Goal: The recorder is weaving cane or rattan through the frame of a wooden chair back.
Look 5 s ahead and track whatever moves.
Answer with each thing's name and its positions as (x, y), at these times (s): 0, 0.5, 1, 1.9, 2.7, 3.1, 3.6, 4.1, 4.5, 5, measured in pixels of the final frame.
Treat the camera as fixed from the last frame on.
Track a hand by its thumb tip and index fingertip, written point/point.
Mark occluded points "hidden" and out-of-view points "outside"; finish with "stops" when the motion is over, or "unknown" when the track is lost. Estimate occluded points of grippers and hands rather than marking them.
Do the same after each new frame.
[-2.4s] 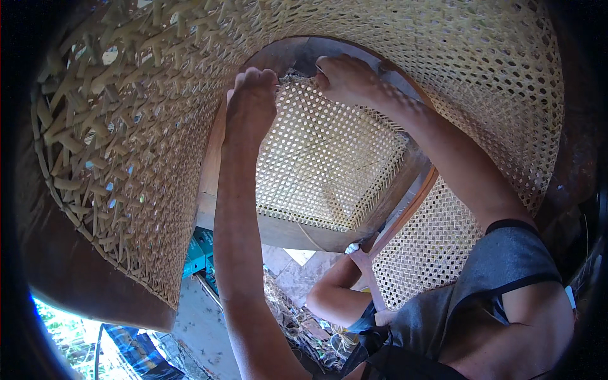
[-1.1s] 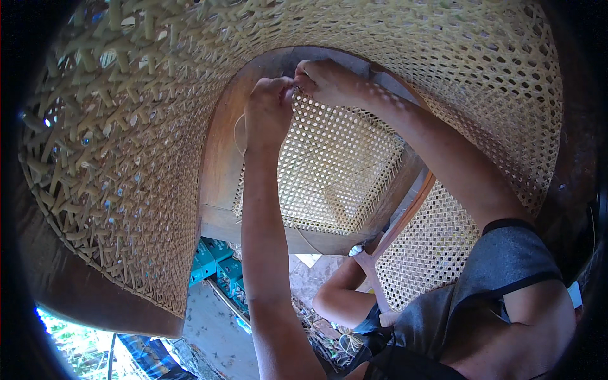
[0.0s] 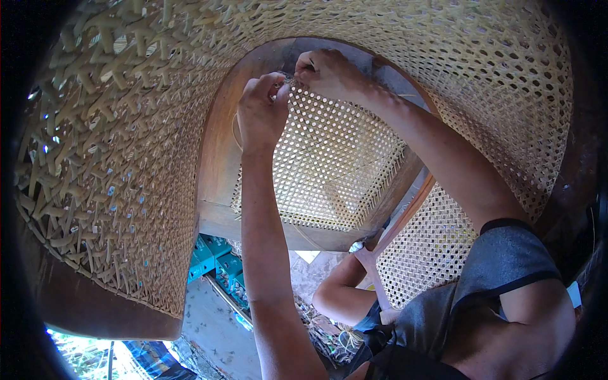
small metal blade tool with wrapped handle: (312, 65) (319, 77) (316, 90) hidden (475, 290) (416, 250) (246, 103) (241, 105) (243, 108) (227, 131)
yellow-handled pliers: hidden hidden hidden hidden hidden (493, 278) (532, 307) (302, 145) (294, 136) (459, 304)
long loose cane strand: (234, 129) (233, 129) (232, 127) (296, 236) (287, 225) (287, 225) (296, 230) (302, 231) (303, 231) (294, 229)
left hand: (285, 88)/(281, 83) (290, 86)/(287, 84) (287, 86)/(286, 84) (266, 95)/(253, 98) (481, 289)/(497, 258) (429, 272)/(437, 268) (252, 106)/(243, 97) (251, 104)/(252, 106) (252, 103)/(251, 106) (236, 124)/(236, 128)
right hand: (301, 74)/(303, 74) (301, 80)/(299, 76) (299, 91)/(290, 85) (308, 97)/(290, 80) (489, 274)/(482, 253) (498, 284)/(505, 274) (531, 316)/(521, 288) (280, 133)/(285, 140) (267, 126)/(273, 131) (461, 319)/(468, 307)

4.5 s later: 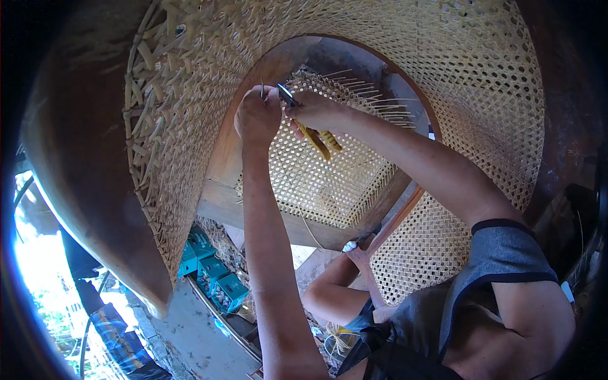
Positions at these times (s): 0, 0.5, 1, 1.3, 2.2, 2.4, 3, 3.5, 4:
small metal blade tool with wrapped handle: (263, 93) (246, 111) (269, 79) (267, 79) (256, 93) (260, 95) (247, 112) (262, 140) (306, 132)
yellow-handled pliers: (307, 125) (457, 292) hidden hidden hidden hidden hidden hidden hidden
long loose cane strand: (304, 219) (296, 216) (319, 190) (316, 189) (317, 185) (317, 184) (285, 141) (283, 158) (292, 163)
left hand: (273, 90)/(271, 93) (257, 105)/(254, 111) (278, 77)/(275, 82) (278, 80)/(276, 84) (268, 89)/(265, 89) (266, 93)/(260, 89) (265, 104)/(265, 95) (269, 104)/(273, 105) (304, 103)/(304, 102)
right hand: (284, 113)/(289, 119) (461, 305)/(465, 296) (482, 295)/(479, 291) (331, 99)/(330, 97) (292, 87)/(286, 82) (290, 85)/(285, 79) (293, 86)/(292, 81) (299, 91)/(289, 85) (323, 161)/(312, 140)

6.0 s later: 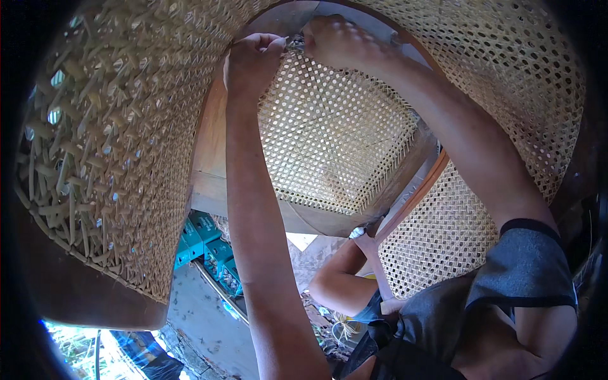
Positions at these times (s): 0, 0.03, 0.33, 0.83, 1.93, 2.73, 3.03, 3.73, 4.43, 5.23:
small metal blade tool with wrapped handle: (300, 41) (307, 38) (304, 46) (299, 50) (297, 48) (300, 52) (300, 52) (301, 53) (305, 54) (333, 65)
long loose cane strand: (300, 215) (303, 212) (300, 213) (298, 214) (314, 212) (321, 212) (321, 213) stops
right hand: (314, 42)/(319, 41) (317, 39)/(321, 37) (311, 45)/(315, 42) (305, 50)/(310, 46) (304, 49)/(308, 48) (311, 54)/(309, 45) (308, 55)/(309, 49) (307, 51)/(310, 49) (316, 53)/(314, 54) (300, 49)/(315, 66)

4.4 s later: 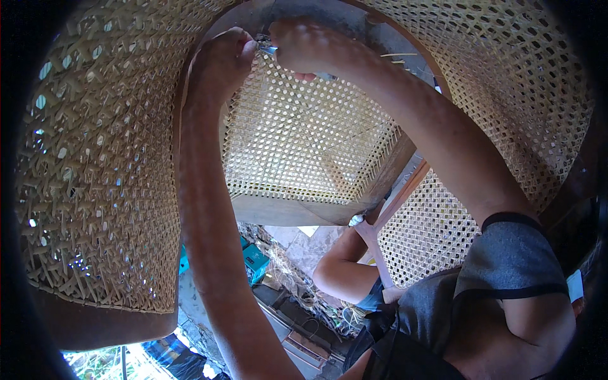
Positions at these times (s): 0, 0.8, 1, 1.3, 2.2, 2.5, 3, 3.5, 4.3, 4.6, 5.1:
small metal blade tool with wrapped handle: (272, 51) (304, 57) (309, 73) (337, 68) (326, 60) (318, 57) (317, 71) (325, 77) (289, 44) (290, 42) (323, 55)
left hand: (248, 43)/(245, 40) (252, 40)/(250, 37) (245, 41)/(241, 43) (238, 49)/(234, 50) (254, 54)/(260, 39) (263, 45)/(261, 42) (260, 48)/(256, 47) (246, 46)/(240, 53) (244, 47)/(243, 48) (244, 48)/(244, 51) (244, 51)/(240, 55)
right hand: (283, 49)/(281, 49) (266, 47)/(285, 61) (260, 48)/(287, 61) (278, 30)/(297, 33) (272, 30)/(281, 29) (277, 38)/(277, 33) (274, 50)/(269, 45) (270, 40)/(275, 36) (271, 39)/(275, 37) (270, 46)/(267, 38) (273, 37)/(278, 34)

